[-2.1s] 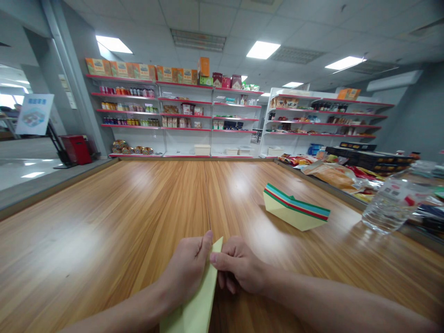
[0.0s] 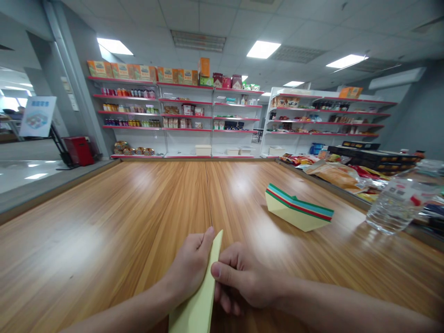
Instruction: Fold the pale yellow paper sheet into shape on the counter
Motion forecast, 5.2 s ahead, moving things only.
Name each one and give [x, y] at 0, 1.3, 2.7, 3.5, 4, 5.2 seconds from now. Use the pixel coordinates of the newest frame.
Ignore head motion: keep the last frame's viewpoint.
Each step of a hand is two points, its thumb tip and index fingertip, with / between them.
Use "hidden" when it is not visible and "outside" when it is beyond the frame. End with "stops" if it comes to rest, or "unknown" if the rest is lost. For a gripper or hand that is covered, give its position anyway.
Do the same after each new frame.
pale yellow folded paper sheet: [200, 302] [198, 297] [196, 288] [201, 302] [201, 305] [204, 306]
left hand: [216, 228]/[212, 263] [204, 221]/[196, 246] [195, 218]/[190, 240] [215, 229]/[216, 263] [222, 234]/[233, 283] [224, 257]/[216, 270]
right hand: [212, 264]/[216, 298] [206, 301]/[213, 326] [202, 283]/[214, 312] [215, 270]/[221, 295] [219, 257]/[221, 281] [223, 243]/[231, 262]

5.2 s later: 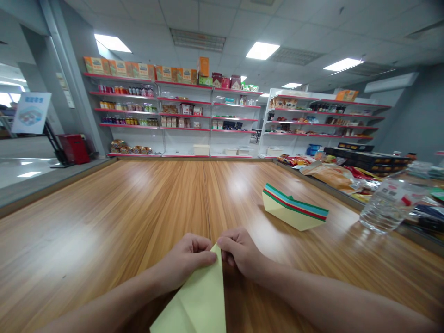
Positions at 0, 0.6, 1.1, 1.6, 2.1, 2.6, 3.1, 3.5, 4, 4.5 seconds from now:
pale yellow folded paper sheet: [199, 303] [204, 306] [208, 306] [211, 302] [214, 301] [212, 298] [215, 297] [217, 296] [218, 291] [213, 288]
left hand: [219, 255]/[211, 268] [218, 252]/[213, 278] [215, 241]/[205, 268] [218, 244]/[211, 269] [219, 245]/[214, 272] [216, 241]/[207, 265] [220, 247]/[215, 268] [219, 246]/[210, 261] [219, 246]/[209, 254] [215, 241]/[211, 253]
right hand: [219, 241]/[226, 260] [214, 263]/[228, 276] [214, 265]/[226, 282] [215, 258]/[226, 275] [216, 260]/[229, 275] [216, 262]/[230, 275] [216, 261]/[227, 272] [217, 260]/[231, 270] [217, 256]/[234, 265] [217, 255]/[233, 263]

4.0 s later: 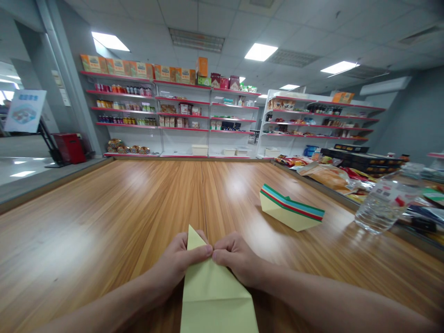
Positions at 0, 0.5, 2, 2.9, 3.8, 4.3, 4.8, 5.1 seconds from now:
pale yellow folded paper sheet: [213, 292] [208, 290] [199, 270] [197, 259] [203, 250] [210, 227] [209, 229] [206, 229]
left hand: [215, 247]/[205, 255] [212, 242]/[207, 254] [200, 227]/[198, 241] [205, 242]/[204, 236] [198, 224]/[197, 218] [215, 261]/[212, 216] [214, 256]/[214, 212] [208, 252]/[211, 210]
right hand: [213, 257]/[230, 266] [213, 256]/[229, 263] [216, 256]/[230, 266] [213, 257]/[228, 271] [212, 246]/[233, 260] [212, 248]/[213, 254] [211, 249]/[212, 249] [212, 250]/[212, 239]

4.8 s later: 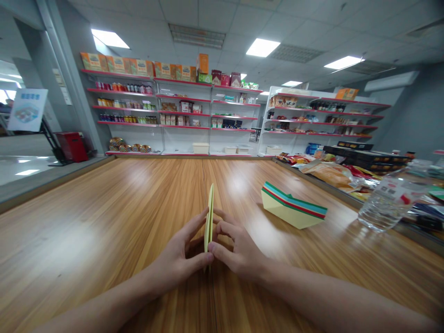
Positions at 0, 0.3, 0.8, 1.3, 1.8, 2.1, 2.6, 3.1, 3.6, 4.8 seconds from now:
pale yellow folded paper sheet: [210, 227] [206, 226] [205, 226] [206, 240] [206, 243] [208, 218] [208, 211] [206, 214] [207, 216] [206, 224]
left hand: [214, 253]/[214, 209] [209, 250]/[212, 208] [195, 233]/[208, 212] unknown
right hand: [212, 247]/[213, 246] [213, 247]/[213, 236] [229, 230]/[217, 217] [235, 220]/[218, 218] [236, 221]/[217, 217] [235, 213]/[220, 215] [223, 217]/[219, 229] [220, 221]/[219, 235] [219, 224]/[222, 241] [211, 238]/[216, 215]

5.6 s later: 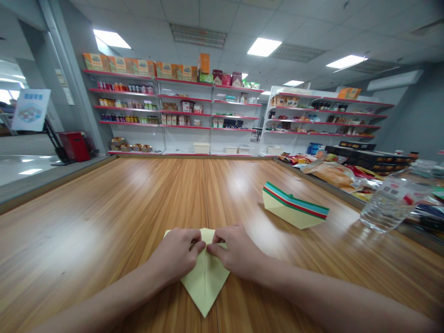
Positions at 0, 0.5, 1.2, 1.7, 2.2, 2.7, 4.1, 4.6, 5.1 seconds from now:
pale yellow folded paper sheet: [205, 267] [205, 267] [206, 255] [211, 254] [211, 252] [214, 246] [224, 246] [221, 240] [218, 234]
left hand: [203, 241]/[200, 253] [202, 243]/[198, 251] [217, 299]/[211, 284] [216, 302]/[216, 267] [221, 312]/[222, 269] [218, 277]/[220, 271] [204, 241]/[211, 223] [203, 240]/[209, 219] [189, 260]/[215, 219]
right hand: [209, 247]/[215, 249] [210, 248]/[217, 250] [216, 256]/[216, 257] [224, 302]/[218, 269] [222, 305]/[226, 275] [229, 265]/[222, 263] [224, 241]/[220, 220] [222, 236]/[218, 217] unknown

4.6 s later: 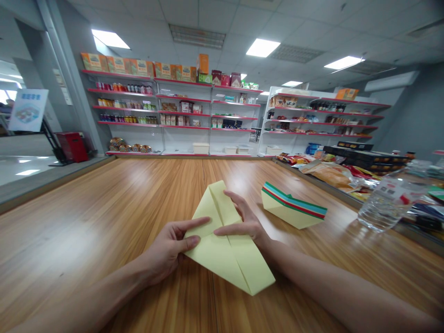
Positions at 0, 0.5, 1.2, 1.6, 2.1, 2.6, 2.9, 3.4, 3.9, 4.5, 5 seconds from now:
pale yellow folded paper sheet: [221, 240] [218, 235] [221, 225] [223, 215] [215, 223] [214, 221] [217, 230] [213, 235] [196, 211] [194, 215] [189, 210]
left hand: [202, 240]/[209, 220] [188, 260]/[214, 220] [200, 236]/[193, 237] [202, 232]/[192, 241] [206, 229]/[210, 225] [203, 226]/[203, 243] [206, 226]/[210, 247] [204, 223]/[207, 241] [196, 218]/[197, 217] [194, 220]/[195, 221] [188, 217]/[188, 215]

